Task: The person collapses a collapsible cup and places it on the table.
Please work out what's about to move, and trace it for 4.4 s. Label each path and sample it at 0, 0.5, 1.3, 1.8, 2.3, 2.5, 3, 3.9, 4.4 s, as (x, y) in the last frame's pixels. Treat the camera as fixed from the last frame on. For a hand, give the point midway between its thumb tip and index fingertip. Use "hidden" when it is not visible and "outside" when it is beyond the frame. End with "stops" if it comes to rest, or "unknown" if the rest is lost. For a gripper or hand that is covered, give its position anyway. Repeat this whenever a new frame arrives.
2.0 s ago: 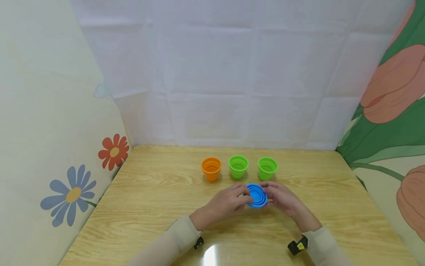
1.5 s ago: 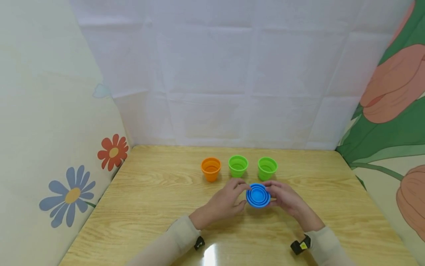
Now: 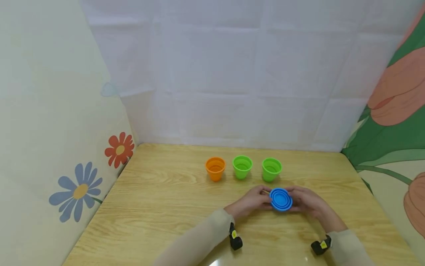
green collapsible cup: (272, 169) (272, 169) (272, 169) (272, 169) (272, 169) (272, 169) (272, 169) (271, 177) (257, 193)
left hand: (258, 194) (259, 195) (257, 194) (256, 192) (251, 181) (251, 174) (254, 171) (254, 172) (240, 184)
right hand: (269, 191) (271, 190) (272, 188) (275, 180) (272, 171) (270, 168) (265, 168) (262, 169) (250, 185)

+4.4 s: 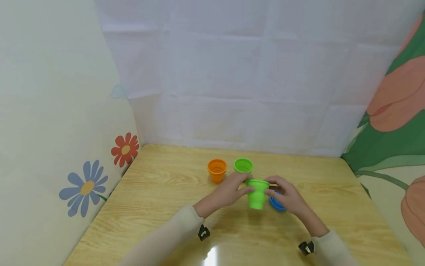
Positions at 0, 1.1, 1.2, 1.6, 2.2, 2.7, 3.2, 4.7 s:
green collapsible cup: (257, 194) (243, 212) (242, 213) (243, 212) (244, 208) (244, 208) stops
left hand: (240, 184) (226, 201) (225, 201) (225, 201) (226, 200) (225, 201) (226, 198) (226, 195)
right hand: (250, 185) (233, 200) (232, 200) (233, 200) (234, 200) (235, 200) (236, 199) (235, 194)

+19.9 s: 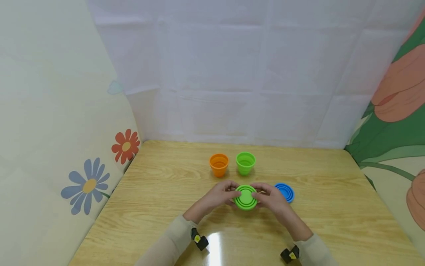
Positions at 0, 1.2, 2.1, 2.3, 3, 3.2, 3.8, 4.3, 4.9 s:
left hand: (228, 190) (229, 192) (226, 190) (224, 184) (227, 186) (227, 186) (228, 188) (227, 189) (230, 173)
right hand: (236, 189) (241, 185) (242, 186) (243, 185) (243, 185) (242, 186) (243, 186) (243, 186) (241, 171)

